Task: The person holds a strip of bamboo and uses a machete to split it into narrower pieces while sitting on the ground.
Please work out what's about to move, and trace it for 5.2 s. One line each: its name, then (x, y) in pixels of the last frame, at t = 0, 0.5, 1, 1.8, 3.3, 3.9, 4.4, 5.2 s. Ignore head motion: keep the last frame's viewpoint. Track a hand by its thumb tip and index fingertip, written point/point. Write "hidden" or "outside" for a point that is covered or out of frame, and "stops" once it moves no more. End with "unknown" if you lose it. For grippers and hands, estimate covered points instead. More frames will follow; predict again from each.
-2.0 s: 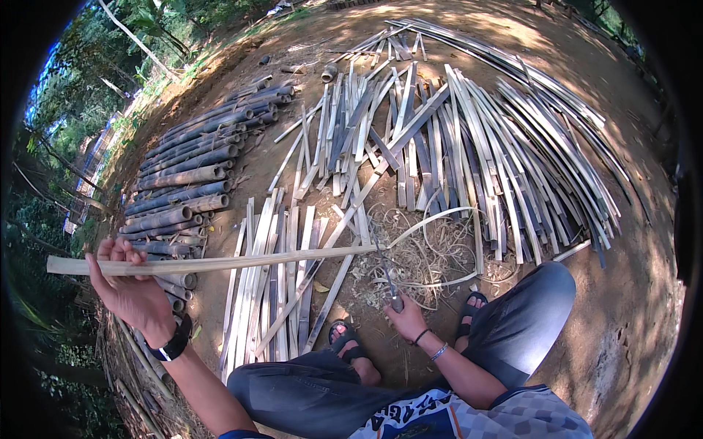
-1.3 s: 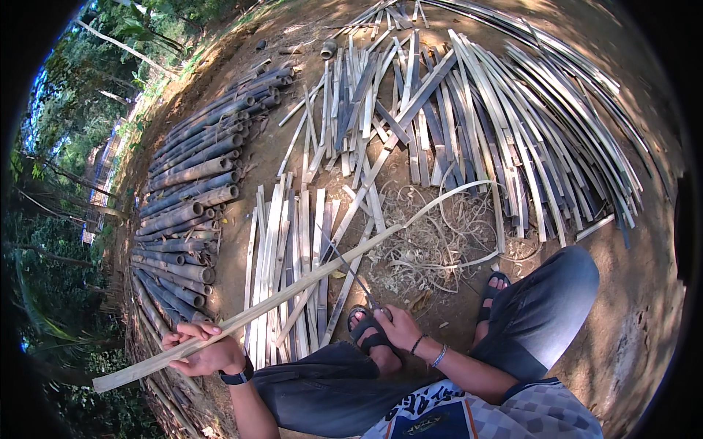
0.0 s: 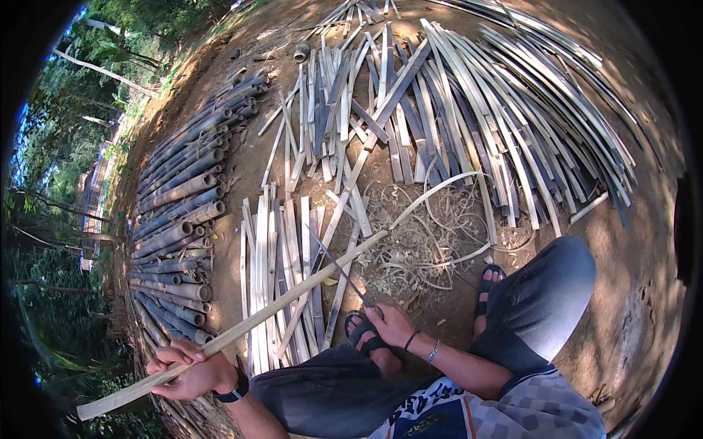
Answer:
long pale bamboo strip: (244, 326) (248, 357) (243, 349) (248, 339) (243, 337) (237, 340) stops
machete: (345, 274) (322, 310) (335, 296) (360, 281) (334, 298) (380, 276) (373, 285) (384, 274)
left hand: (150, 391)/(160, 365) (158, 418)/(167, 394) (152, 405)/(164, 384) (143, 396)/(157, 376) (139, 390)/(156, 371) stops
right hand: (369, 310)/(377, 315) (362, 341)/(369, 341) (369, 323)/(378, 326) (375, 318)/(383, 320) (372, 320)/(382, 321) (392, 303)/(403, 313) (383, 308)/(394, 315) (395, 307)/(406, 312)

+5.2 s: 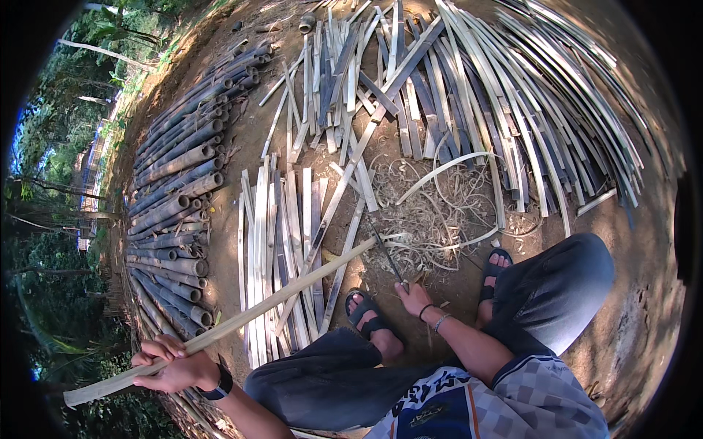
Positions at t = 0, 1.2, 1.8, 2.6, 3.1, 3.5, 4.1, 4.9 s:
long pale bamboo strip: (231, 325) (223, 335) (220, 347) (240, 355) (245, 360) (241, 356) (238, 358) (245, 366)
machete: (387, 254) (398, 257) (378, 266) (389, 255) (395, 256) (395, 253) (392, 256) (392, 267)
left hand: (131, 380)/(147, 357) (137, 382)/(153, 358) (142, 392)/(158, 369) (160, 417)/(176, 393) (170, 426)/(183, 403) (165, 417)/(178, 393) (163, 418)/(177, 394) (166, 429)/(177, 410)
right hand: (398, 288)/(408, 293) (410, 288)/(420, 298) (393, 291)/(402, 296) (401, 286)/(409, 294) (411, 285)/(425, 294) (404, 283)/(411, 302) (405, 287)/(418, 295) (401, 292)/(411, 302)

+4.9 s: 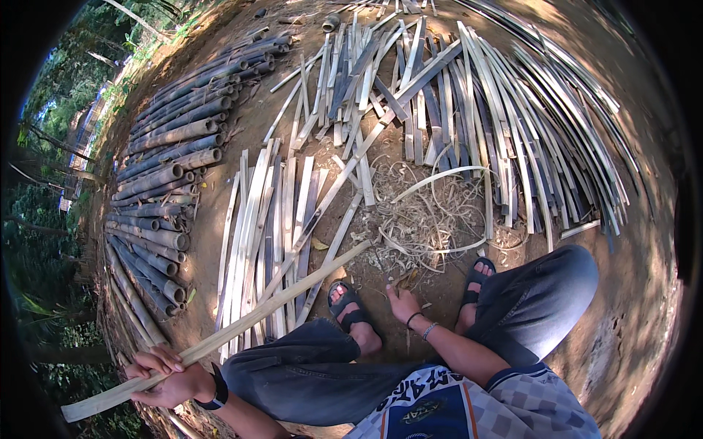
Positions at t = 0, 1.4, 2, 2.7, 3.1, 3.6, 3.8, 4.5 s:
long pale bamboo strip: (231, 331) (280, 308) (275, 303) (278, 298) (275, 300) (277, 299) (276, 301) (271, 300)
machete: (381, 261) (357, 263) (324, 268) (327, 270) (350, 262) (325, 271) (366, 259) (349, 263)
left hand: (131, 393)/(147, 372) (137, 438)/(157, 400) (121, 416)/(142, 382) (120, 409)/(141, 375) (116, 405)/(143, 374) (115, 401)/(145, 375) (112, 397)/(143, 372) (113, 396)/(145, 369)
right hand: (387, 287)/(395, 299) (372, 295)/(377, 308) (364, 300)/(368, 306) (364, 299)/(367, 307) (366, 295)/(371, 306) (362, 301)/(366, 304) (380, 287)/(389, 297) (373, 294)/(383, 302)

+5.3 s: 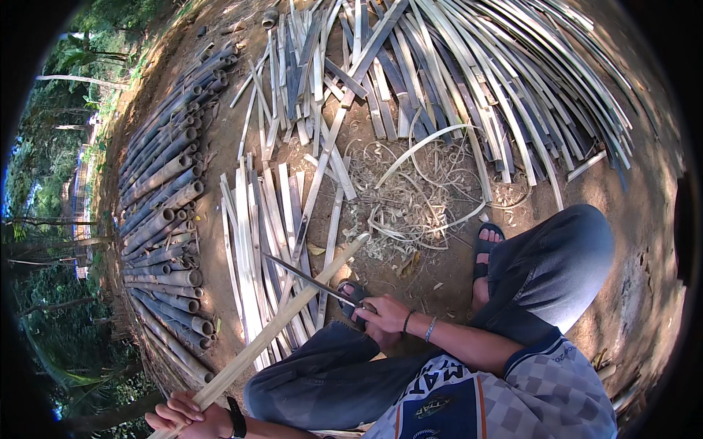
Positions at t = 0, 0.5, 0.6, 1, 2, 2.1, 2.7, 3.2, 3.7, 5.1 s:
long pale bamboo strip: (267, 336) (267, 336) (262, 337) (263, 339) (252, 348) (252, 346) (252, 354) (248, 361) (246, 365) (234, 389)
machete: (316, 283) (317, 286) (381, 254) (332, 275) (378, 257) (376, 254) (346, 267) (343, 269) (337, 275) (335, 278)
left hand: outside/(174, 426) outside/(174, 427) outside/(172, 424) outside/(172, 424) outside/(171, 423) outside/(172, 422) outside/(175, 425) outside/(179, 427) outside/(180, 427) outside/(187, 435)
right hand: (358, 312)/(370, 312) (360, 312)/(368, 310) (387, 284)/(400, 295) (370, 298)/(381, 296) (386, 290)/(400, 296) (384, 287)/(398, 298) (373, 299)/(387, 298) (375, 299)/(389, 297) (374, 302)/(387, 298) (373, 306)/(388, 307)

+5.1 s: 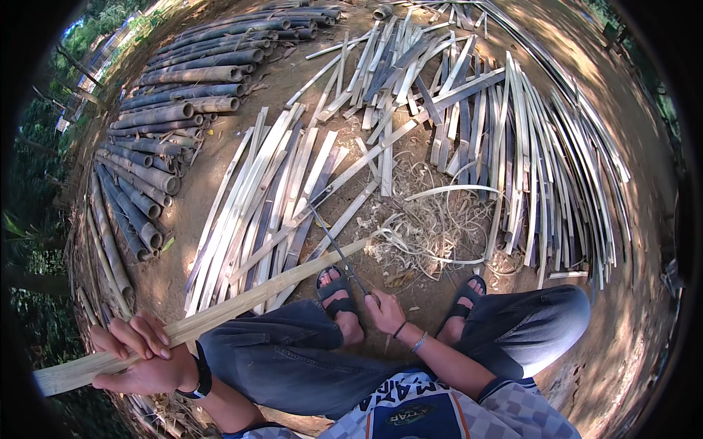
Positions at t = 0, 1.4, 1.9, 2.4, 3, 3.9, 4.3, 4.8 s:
long pale bamboo strip: (220, 314) (187, 324) (211, 259) (337, 167) (489, 209) (530, 215) (498, 179) (488, 154)
machete: (341, 254) (409, 225) (503, 187) (587, 161) (591, 141) (544, 120) (553, 162) (509, 146)
right hand: (366, 296)/(373, 304) (399, 259)/(400, 275) (480, 235)/(476, 252) (565, 187)/(543, 193) (579, 158)/(570, 167) (539, 182)/(526, 186) (539, 189)/(526, 205) (526, 234)/(541, 226)

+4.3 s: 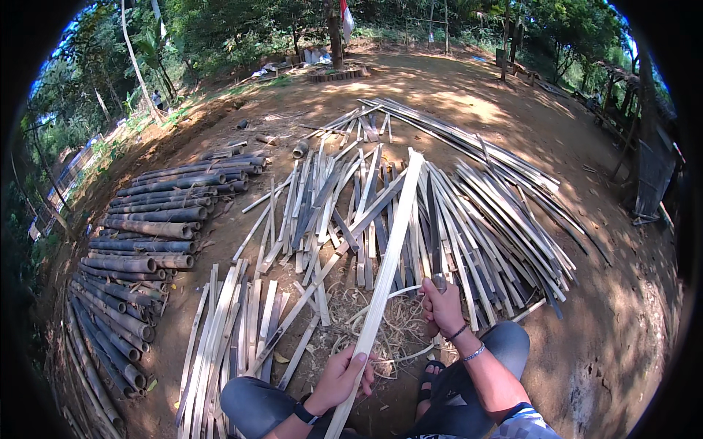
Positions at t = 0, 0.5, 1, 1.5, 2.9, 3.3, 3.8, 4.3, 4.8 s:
long pale bamboo strip: (381, 291) (369, 275) (367, 271) (357, 281) (360, 285) (370, 286) (371, 288) (382, 286) (381, 286)
machete: (433, 250) (386, 260) (353, 304) (351, 307) (356, 308) (374, 264) (368, 283) (400, 229) (399, 223)
left hand: (363, 354)/(375, 358) (351, 357)/(361, 354) (348, 356)/(359, 350) (342, 350)/(359, 345) (349, 352)/(356, 356) (354, 356)/(360, 360) (354, 358)/(359, 363) stops
right hand: (425, 279)/(424, 295) (424, 319)/(440, 305) (413, 334)/(428, 318) (409, 339)/(423, 323) (413, 327)/(433, 321) (418, 308)/(436, 305) (423, 311)/(441, 306) (439, 278)/(451, 276) (443, 265)/(456, 267)

